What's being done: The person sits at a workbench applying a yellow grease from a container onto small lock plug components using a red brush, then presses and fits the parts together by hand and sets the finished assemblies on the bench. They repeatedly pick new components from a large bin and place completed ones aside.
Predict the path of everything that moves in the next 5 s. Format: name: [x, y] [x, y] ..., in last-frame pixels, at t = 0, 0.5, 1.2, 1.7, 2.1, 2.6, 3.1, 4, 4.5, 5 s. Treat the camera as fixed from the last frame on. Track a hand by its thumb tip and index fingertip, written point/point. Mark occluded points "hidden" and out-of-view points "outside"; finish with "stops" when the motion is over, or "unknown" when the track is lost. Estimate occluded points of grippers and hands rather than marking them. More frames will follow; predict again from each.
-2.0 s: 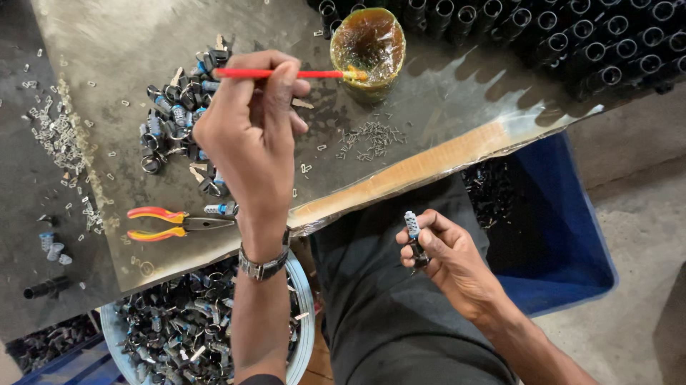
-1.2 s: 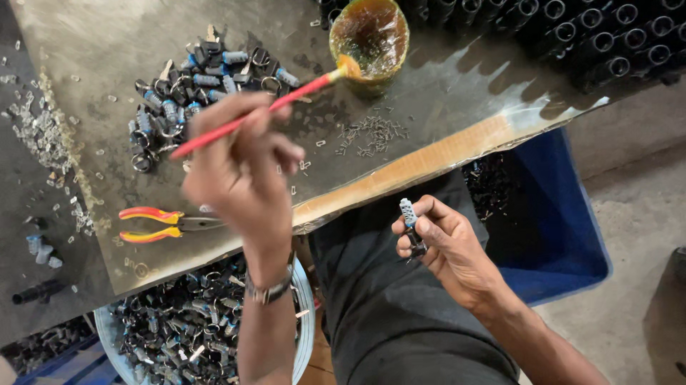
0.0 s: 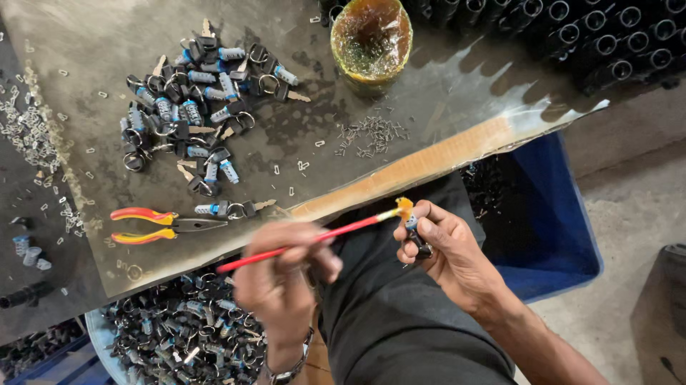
red-handled brush: [316, 237] [285, 61] [287, 75] stops
lock plug with key: [414, 229] [516, 189] hidden hidden hidden hidden hidden hidden hidden hidden
lock plug with key: [210, 174] [210, 174] [236, 162] [353, 256] [400, 253] [399, 245] [401, 236] [404, 236] [397, 242] [400, 244]
left hand: [294, 243]/[306, 230] [303, 71]/[289, 51] [245, 164]/[228, 165] [351, 259]/[339, 236] [326, 181]/[324, 161] [356, 214]/[334, 181] [343, 217]/[314, 185] [331, 227]/[325, 220] [376, 252]/[367, 242] [382, 250]/[373, 241]
right hand: [425, 219]/[416, 220] [511, 193]/[523, 180] [410, 233]/[407, 212] [357, 266]/[358, 240] [396, 265]/[392, 255] [395, 254]/[395, 247] [399, 246]/[401, 242] [411, 233]/[396, 241] [402, 255]/[401, 245] [402, 260]/[405, 244]

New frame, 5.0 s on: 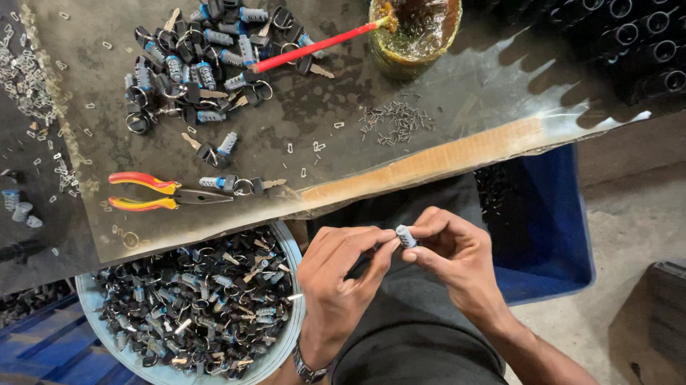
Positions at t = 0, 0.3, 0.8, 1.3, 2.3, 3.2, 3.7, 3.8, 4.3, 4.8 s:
red-handled brush: [322, 45] [322, 45] [322, 45] [311, 41] [307, 136] [330, 215] [289, 148] [284, 57] [336, 43] [336, 43]
lock plug with key: [406, 237] [406, 238] [415, 229] [429, 224] [425, 217] [421, 218] [496, 208] [532, 197] hidden hidden
left hand: [390, 242]/[384, 233] [392, 243]/[384, 237] [334, 139]/[305, 99] [331, 30]/[320, 33] [297, 127]/[304, 117] [311, 219]/[315, 212] [265, 147]/[273, 148] [281, 59]/[287, 58] [281, 166]/[286, 144] [310, 178]/[313, 155]
right hand: [407, 254]/[412, 238] [406, 254]/[414, 234] [418, 241]/[418, 229] [432, 235]/[432, 222] [429, 226]/[428, 216] [431, 221]/[426, 215] [493, 219]/[497, 206] [523, 204]/[532, 192] [466, 206]/[471, 188] [448, 215]/[448, 202]

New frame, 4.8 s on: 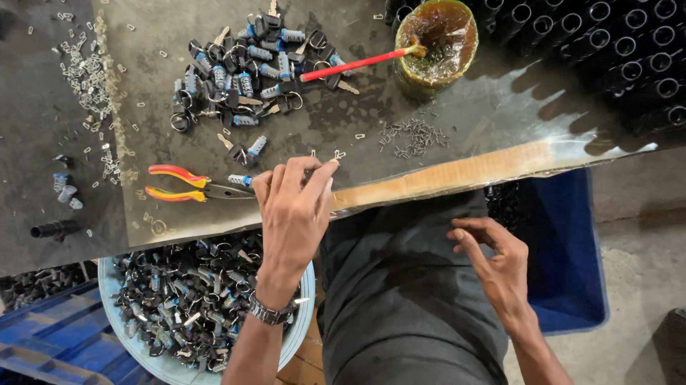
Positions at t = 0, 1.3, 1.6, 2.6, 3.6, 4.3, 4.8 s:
few small metal clips: [339, 154] [339, 154] [339, 154] hidden [338, 206] hidden hidden
left hand: [328, 185]/[332, 164] [283, 201]/[294, 178] [308, 208]/[317, 185] [339, 167]/[357, 136] [331, 193]/[342, 160] [237, 287]/[239, 283] [310, 191]/[333, 170]
right hand: [458, 234]/[458, 222] [434, 231]/[431, 220] [442, 230]/[440, 221] [438, 233]/[434, 224] [409, 245]/[404, 235] [415, 242]/[411, 236] [418, 243]/[414, 236]

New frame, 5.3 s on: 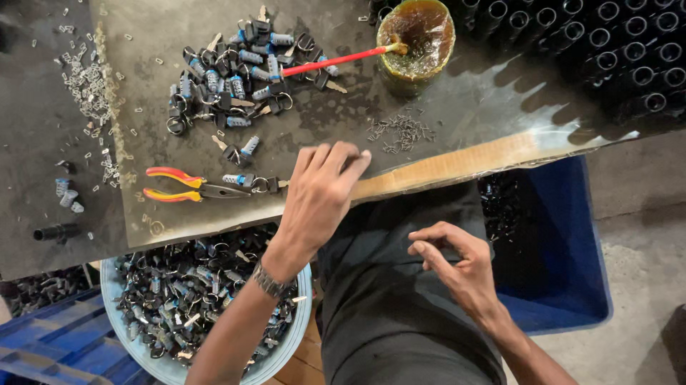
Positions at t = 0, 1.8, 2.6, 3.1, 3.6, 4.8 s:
lock plug with key: hidden hidden hidden hidden [398, 236] [424, 247]
pile of lock plugs with keys: [245, 77] [272, 106] [277, 90] [248, 106] stops
right hand: [419, 246]/[415, 238] [297, 123]/[299, 113] [277, 130]/[263, 91] unknown

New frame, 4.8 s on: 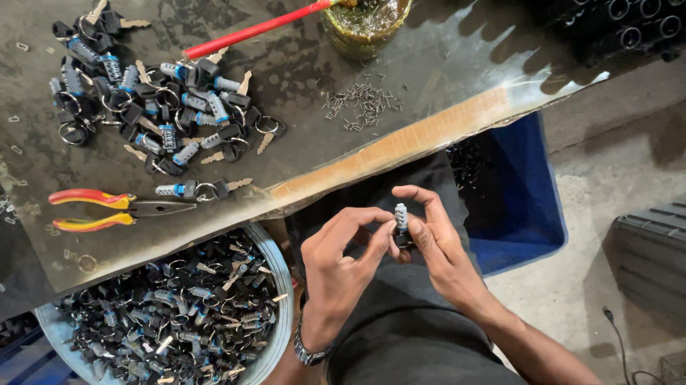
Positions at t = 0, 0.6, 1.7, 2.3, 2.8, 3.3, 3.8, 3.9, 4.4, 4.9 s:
red-handled brush: [268, 26] [268, 26] [236, 37] [265, 86] [299, 165] [311, 220] [315, 225] [307, 215] [263, 16] [263, 16]
lock plug with key: [401, 222] [400, 225] [397, 211] [392, 200] [400, 193] [398, 199] [398, 203] [399, 199] [478, 176] hidden
left hand: [389, 225]/[388, 216] [389, 227]/[386, 220] [239, 24]/[238, 21] [262, 78]/[260, 71] [283, 169]/[286, 154] [301, 222]/[300, 210] [303, 220]/[303, 210] [297, 208]/[296, 204] [229, 84]/[213, 72] [272, 155]/[266, 142]
right hand: [411, 222]/[398, 194] [409, 225]/[405, 189] [405, 219]/[397, 208] [401, 205]/[394, 195] [416, 198]/[408, 193] [415, 201]/[408, 197] [411, 199]/[406, 194] [411, 198]/[408, 194] [492, 179]/[506, 159] [372, 249]/[352, 236]

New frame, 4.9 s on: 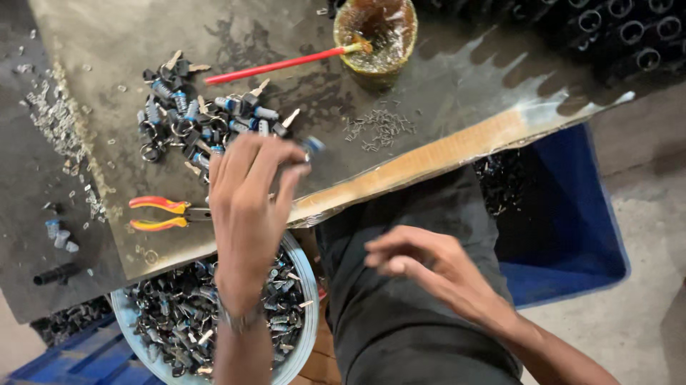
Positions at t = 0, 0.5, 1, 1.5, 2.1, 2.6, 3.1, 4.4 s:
lock plug with key: [309, 149] [418, 246] [414, 247] [409, 219] [406, 188] [410, 185] [410, 180] [412, 231]
left hand: [301, 172]/[295, 160] [338, 177]/[343, 154] [353, 172]/[345, 140] [346, 208]/[339, 192] [351, 202]/[345, 197] [360, 203]/[354, 196] [353, 194]/[352, 192] [390, 234]/[380, 223]
right hand: [390, 261]/[373, 249] [408, 254]/[391, 248] [425, 251]/[407, 263] [407, 225]/[398, 238] [373, 202]/[373, 192] [379, 199]/[379, 192] [376, 192]/[374, 186] [412, 241]/[413, 225]

